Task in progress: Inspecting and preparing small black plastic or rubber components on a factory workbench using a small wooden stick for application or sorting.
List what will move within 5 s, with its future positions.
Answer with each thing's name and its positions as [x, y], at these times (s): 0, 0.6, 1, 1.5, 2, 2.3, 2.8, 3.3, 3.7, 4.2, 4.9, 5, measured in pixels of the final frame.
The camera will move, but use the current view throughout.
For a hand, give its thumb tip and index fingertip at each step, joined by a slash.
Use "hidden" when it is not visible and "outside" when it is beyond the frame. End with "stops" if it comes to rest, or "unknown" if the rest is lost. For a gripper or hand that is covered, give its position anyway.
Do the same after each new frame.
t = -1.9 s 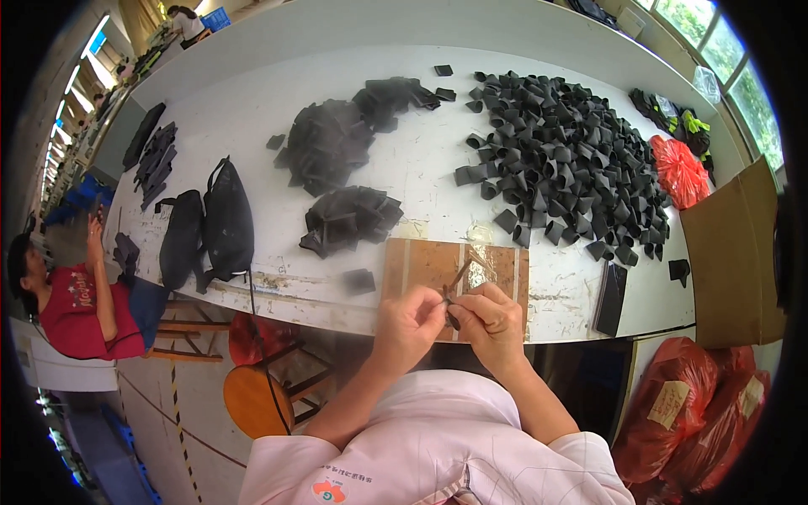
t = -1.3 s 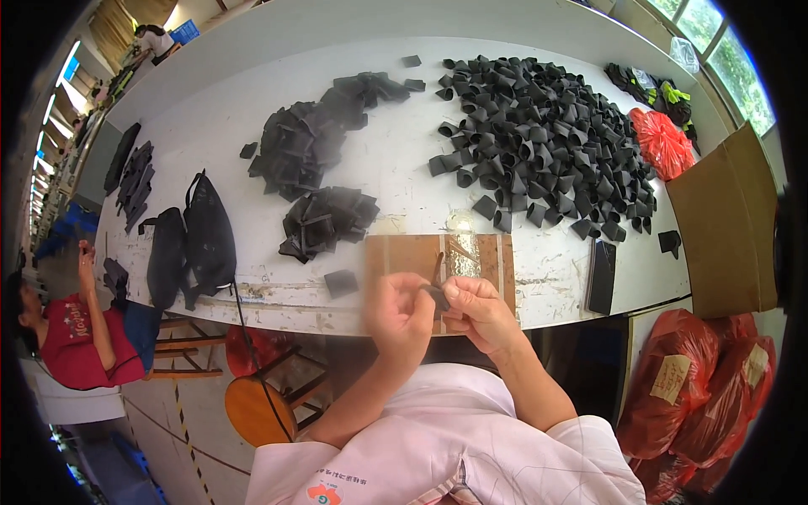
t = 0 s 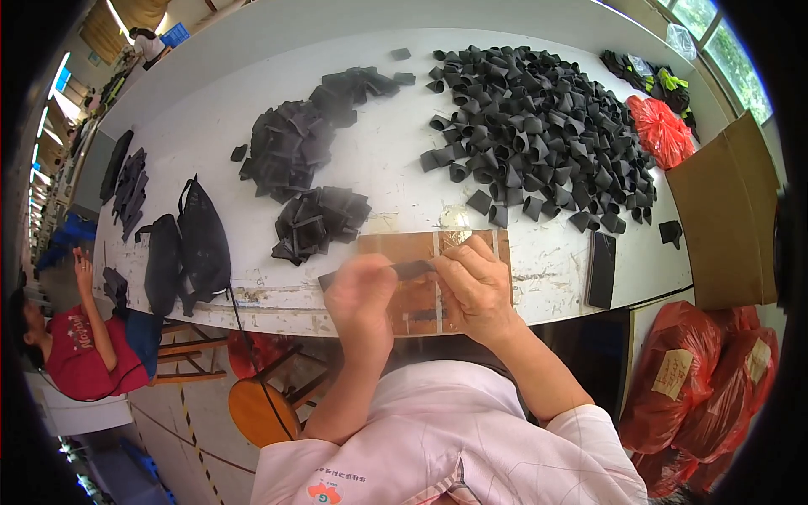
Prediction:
small black fabric sleeve: [410, 269] [447, 263] [434, 247] hidden hidden hidden hidden hidden hidden hidden hidden hidden
small black fabric sleeve: [328, 282] [337, 284] [354, 279] [430, 310] [427, 299] [421, 296] [418, 294] [432, 300] [428, 273] [406, 264] [419, 268] [416, 267]
left hand: [382, 273]/[381, 271] [328, 282]/[314, 273] [337, 286]/[333, 284] [411, 307]/[401, 286] [417, 314]/[416, 314] [425, 314]/[421, 313] [411, 301]/[409, 301] [414, 295]/[412, 288] [405, 271]/[409, 250] [370, 258]/[379, 254] [384, 268]/[388, 266] [384, 267]/[389, 265]
right hand: [442, 275]/[437, 263] [483, 235]/[466, 256] [426, 264]/[428, 245] [422, 310]/[418, 314] [432, 304]/[442, 294] [433, 314]/[433, 304] [432, 303]/[430, 297] [450, 282]/[450, 302] [432, 252]/[432, 273] [424, 280]/[433, 258] [433, 274]/[434, 262] [433, 273]/[435, 263]

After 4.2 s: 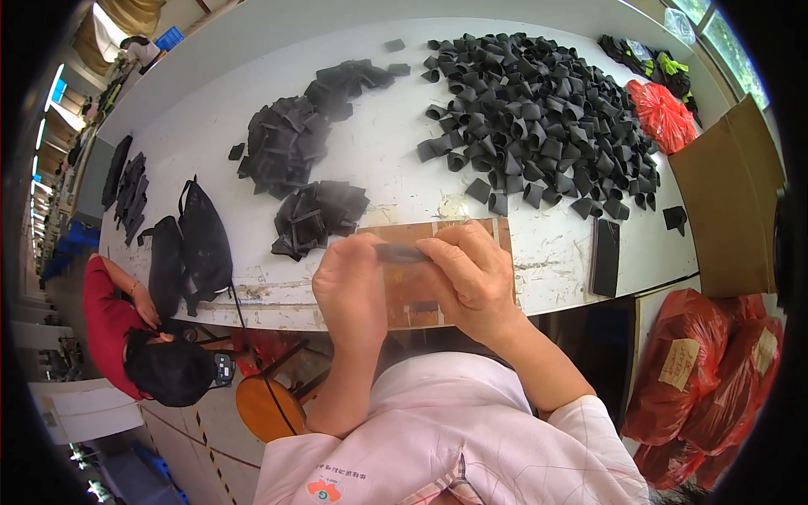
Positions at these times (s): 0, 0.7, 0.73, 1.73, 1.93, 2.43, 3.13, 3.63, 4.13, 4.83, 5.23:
bunch of flat black fabric pieces: hidden hidden hidden [312, 201] [308, 202] [359, 245] stops
small black fabric sleeve: hidden hidden hidden hidden hidden hidden hidden hidden [397, 287] [427, 284] [423, 265]
left hand: [362, 249]/[373, 244] [379, 258]/[383, 256] [379, 258]/[383, 255] [347, 211]/[339, 206] [336, 211]/[335, 209] [369, 283]/[369, 262] [339, 252]/[334, 249] [369, 251]/[361, 254] [389, 287]/[386, 286] [405, 276]/[403, 264] [402, 260]/[402, 242]
right hand: [419, 269]/[427, 247] [430, 263]/[430, 251] [429, 262]/[431, 252] [476, 250]/[465, 266] [479, 260]/[468, 276] [461, 283]/[454, 300] [377, 295]/[385, 286] [405, 306]/[408, 304] [398, 299]/[403, 285] [440, 269]/[440, 292] [427, 242]/[429, 263]

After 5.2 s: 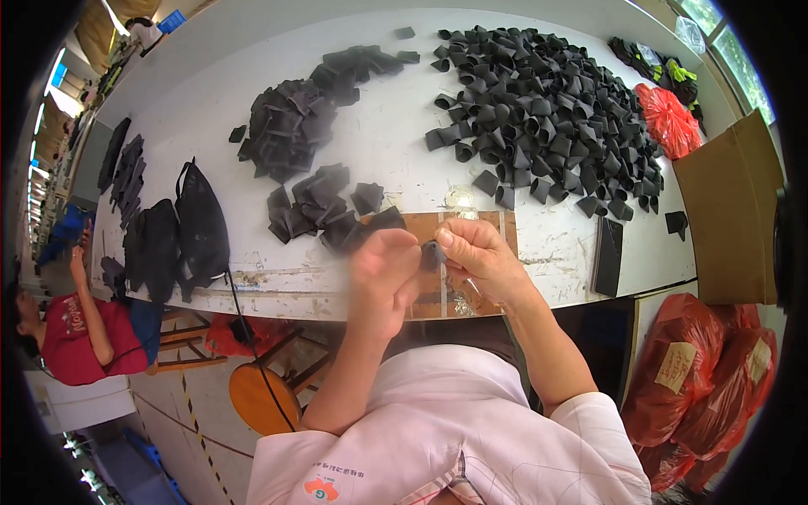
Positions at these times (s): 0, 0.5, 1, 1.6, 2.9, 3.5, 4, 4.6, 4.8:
small black fabric sleeve: [432, 255] [428, 247] [408, 239] [420, 244] hidden hidden hidden hidden hidden
small black fabric sleeve: hidden hidden hidden hidden [407, 293] [410, 288] [424, 284] [427, 250] [421, 250]
left hand: [410, 249]/[410, 231] [411, 245]/[415, 231] [376, 239]/[382, 230] [397, 241]/[398, 234] [390, 295]/[395, 285] [404, 291]/[403, 286] [409, 278]/[404, 262] [405, 235]/[411, 219] [397, 236]/[408, 223]
right hand: [437, 231]/[436, 254] [426, 271]/[437, 236] [427, 253]/[434, 238] [433, 244]/[439, 241] [418, 297]/[416, 287] [415, 291]/[418, 283] [440, 271]/[438, 294] [430, 224]/[438, 246] [427, 222]/[430, 251]

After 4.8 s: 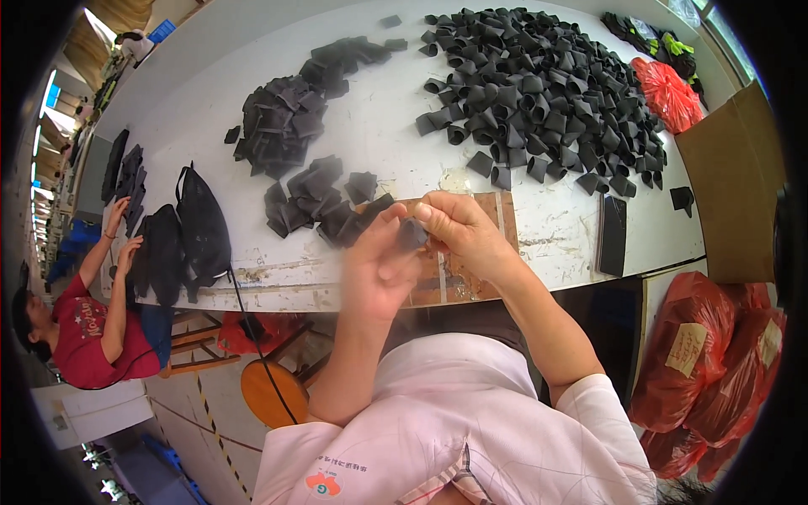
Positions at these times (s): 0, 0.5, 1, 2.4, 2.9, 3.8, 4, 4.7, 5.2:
small black fabric sleeve: [412, 235] [401, 232] [416, 229] [447, 239] [456, 234] hidden hidden hidden hidden
small black fabric sleeve: hidden hidden hidden hidden hidden [406, 260] [427, 286] [431, 273] [426, 278]
left hand: [386, 222]/[397, 208] [371, 220]/[379, 217] [386, 228]/[388, 217] [435, 259]/[430, 256] [420, 277]/[417, 277] [401, 272]/[397, 268] [413, 279]/[414, 275] [430, 280]/[428, 279] [412, 272]/[408, 260]
right hand: [416, 206]/[422, 236] [415, 248]/[427, 220] [428, 236]/[431, 222] [464, 260]/[472, 246] [481, 230]/[483, 224] [418, 275]/[418, 263] [434, 269]/[430, 269] [434, 283]/[441, 272] [444, 273]/[442, 279]

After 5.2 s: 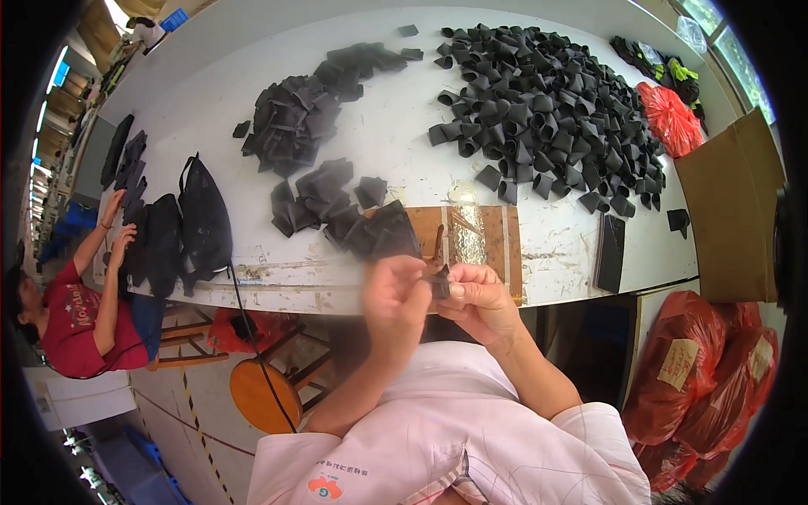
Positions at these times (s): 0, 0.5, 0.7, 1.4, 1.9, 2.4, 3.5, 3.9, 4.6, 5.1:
small black fabric sleeve: [438, 285] [436, 248] [433, 244] [421, 243] hidden hidden hidden hidden hidden hidden
small black fabric sleeve: hidden hidden hidden hidden hidden [426, 276] [435, 285] [434, 238] [416, 229] [428, 238]
left hand: [423, 279]/[420, 266] [416, 243]/[424, 220] [418, 227]/[410, 197] [394, 233]/[401, 231] [388, 247]/[378, 241] [402, 275]/[404, 266] [422, 285]/[421, 268] [406, 239]/[419, 216] [386, 225]/[394, 219] [414, 236]/[415, 224]
right hand: [456, 281]/[453, 286] [441, 215]/[442, 240] [451, 225]/[456, 220] [448, 250]/[453, 238] [457, 252]/[447, 267] [429, 261]/[414, 269] [441, 276]/[440, 283] [448, 213]/[445, 243] [431, 249]/[443, 225] [442, 241]/[442, 230]

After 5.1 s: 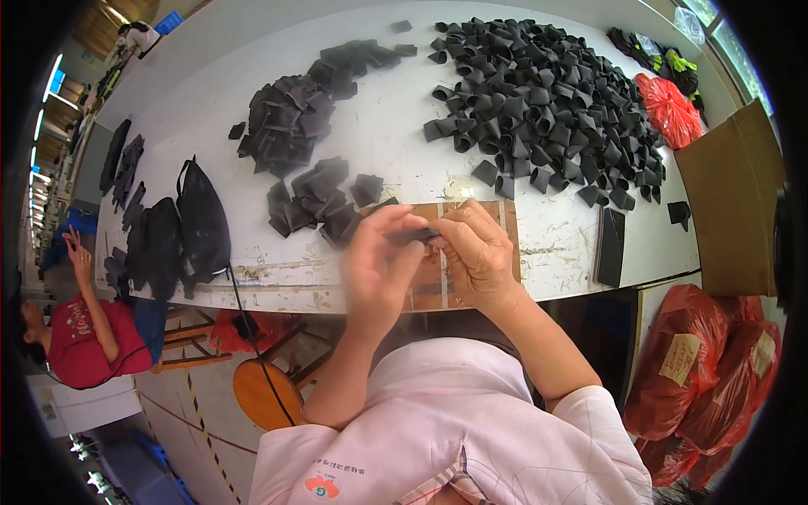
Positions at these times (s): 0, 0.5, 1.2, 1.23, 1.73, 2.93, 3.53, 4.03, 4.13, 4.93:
small black fabric sleeve: hidden hidden [411, 263] [410, 263] [414, 260] [426, 240] [408, 241] hidden hidden hidden
left hand: [406, 234]/[407, 222] [421, 246]/[395, 241] [382, 277]/[377, 271] [381, 278]/[375, 270] [402, 277]/[400, 276] [406, 232]/[395, 199] [376, 233]/[381, 232] [357, 229]/[367, 209] [364, 229]/[375, 211] [368, 228]/[370, 226]
right hand: [435, 238]/[435, 227] [468, 231]/[458, 241] [410, 260]/[401, 263] [412, 257]/[403, 262] [414, 279]/[427, 268] [438, 220]/[440, 227] [430, 247]/[437, 231] [486, 187]/[470, 209] [464, 226]/[456, 249] [429, 271]/[433, 289]

